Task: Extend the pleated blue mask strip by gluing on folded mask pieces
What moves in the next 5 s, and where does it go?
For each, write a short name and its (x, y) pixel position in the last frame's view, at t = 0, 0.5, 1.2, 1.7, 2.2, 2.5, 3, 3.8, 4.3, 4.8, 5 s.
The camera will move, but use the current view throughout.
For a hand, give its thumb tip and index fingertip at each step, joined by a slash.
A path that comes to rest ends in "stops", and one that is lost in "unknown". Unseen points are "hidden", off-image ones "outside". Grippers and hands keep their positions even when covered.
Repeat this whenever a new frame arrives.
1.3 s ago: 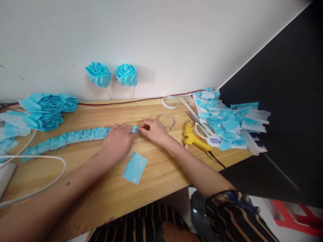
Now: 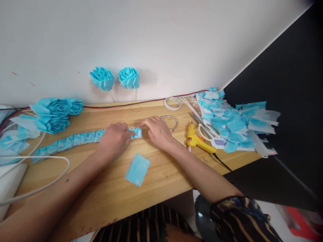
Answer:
left hand: (129, 134)/(134, 134) (132, 134)/(137, 136) (131, 135)/(134, 139) (130, 133)/(135, 136) (130, 137)/(132, 140) (128, 138)/(132, 141) (130, 131)/(129, 134) (129, 137)/(130, 140) (127, 139)/(130, 141) (126, 138)/(130, 141) (127, 139)/(128, 143)
right hand: (152, 129)/(140, 127) (146, 130)/(139, 134) (145, 130)/(138, 131) (146, 130)/(138, 131) (143, 133)/(139, 134) (142, 133)/(140, 135) (145, 130)/(139, 131) (147, 133)/(135, 133) (146, 132)/(136, 133) (144, 133)/(136, 136) (151, 128)/(140, 127)

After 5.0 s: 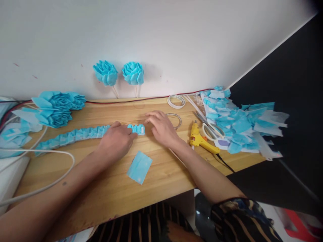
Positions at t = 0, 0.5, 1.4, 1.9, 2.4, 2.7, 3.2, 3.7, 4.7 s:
pleated blue mask strip: (90, 133) (89, 134) (85, 138) stops
left hand: (129, 136)/(130, 140) (133, 132)/(131, 133) (134, 168)/(131, 176) (137, 162)/(133, 171) (133, 137)/(135, 139) (134, 139)/(135, 140) (133, 136)/(136, 137) (135, 136)/(134, 139) (132, 138)/(133, 139)
right hand: (154, 126)/(143, 124) (151, 123)/(145, 122) (141, 125)/(139, 127) (141, 121)/(137, 123) (141, 138)/(135, 119) (142, 137)/(135, 119) (140, 137)/(134, 119) (139, 140)/(132, 120) (138, 140)/(131, 122)

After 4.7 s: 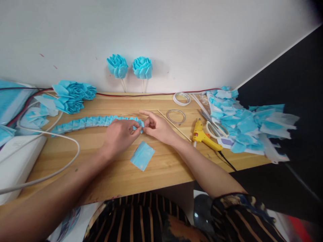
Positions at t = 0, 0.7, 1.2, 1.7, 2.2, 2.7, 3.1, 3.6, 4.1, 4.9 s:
left hand: (138, 128)/(139, 130) (136, 128)/(138, 132) (136, 123)/(136, 123) (136, 121)/(137, 123) (139, 124)/(140, 128) (139, 125)/(140, 128) (138, 125)/(138, 128) (136, 125)/(137, 131) stops

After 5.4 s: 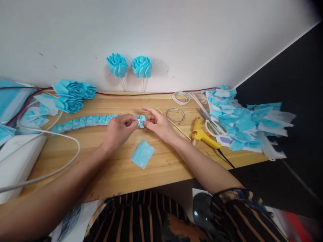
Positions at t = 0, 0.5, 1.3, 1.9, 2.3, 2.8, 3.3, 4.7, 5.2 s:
wooden skewer: hidden hidden (172, 144) (172, 144) (172, 144) (172, 144) (172, 144) (169, 141) (166, 120)
small white tape backing piece: (139, 122) (138, 119) (137, 118) (136, 117) (139, 111) (147, 108) (148, 109) hidden hidden
right hand: (143, 124)/(141, 109) (144, 123)/(141, 109) (150, 121)/(148, 106) (152, 121)/(149, 112) (152, 122)/(149, 105) (155, 120)/(151, 106) (161, 109)/(157, 101) (177, 149)/(172, 141) (177, 128)/(171, 124)

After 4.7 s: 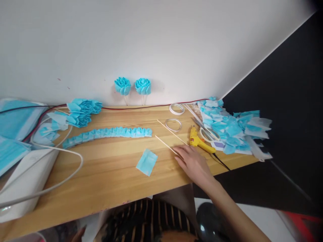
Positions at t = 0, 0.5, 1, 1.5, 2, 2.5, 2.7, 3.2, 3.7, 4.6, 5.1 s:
pleated blue mask strip: (108, 132) (108, 132) (108, 132) (108, 132) (108, 132) (125, 117) (127, 116) (130, 117) stops
wooden skewer: (171, 149) (172, 136) stops
right hand: (178, 156)/(173, 149) (175, 136)/(170, 133) (163, 140)/(157, 139) (159, 138)/(157, 126) (135, 138)/(126, 126) (148, 130)/(141, 119) (142, 122)/(140, 112) (172, 145)/(169, 149) (157, 154)/(152, 149) (178, 131)/(176, 131) (180, 130)/(178, 131)

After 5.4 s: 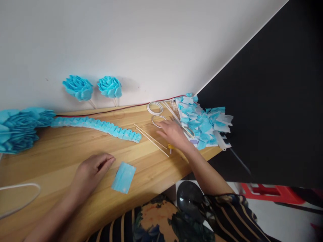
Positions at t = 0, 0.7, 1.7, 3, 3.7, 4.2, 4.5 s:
pleated blue mask strip: (99, 125) (99, 125) (99, 125) (96, 127) (102, 131) stops
wooden skewer: (152, 141) (155, 154) (190, 134) (189, 142) stops
wooden skewer: (150, 137) (155, 152) (190, 133) (190, 137) stops
left hand: (113, 160)/(113, 164) (114, 161)/(114, 165) (115, 161)/(114, 167) (103, 160)/(107, 165) (92, 143)/(98, 142) (94, 137)/(99, 142) (56, 134)/(67, 138)
right hand: (158, 131)/(156, 126) (161, 158)/(155, 150) (201, 142)/(201, 143) (122, 144)/(118, 129) (136, 120)/(132, 124) (132, 121)/(139, 132) (96, 119)/(92, 118)

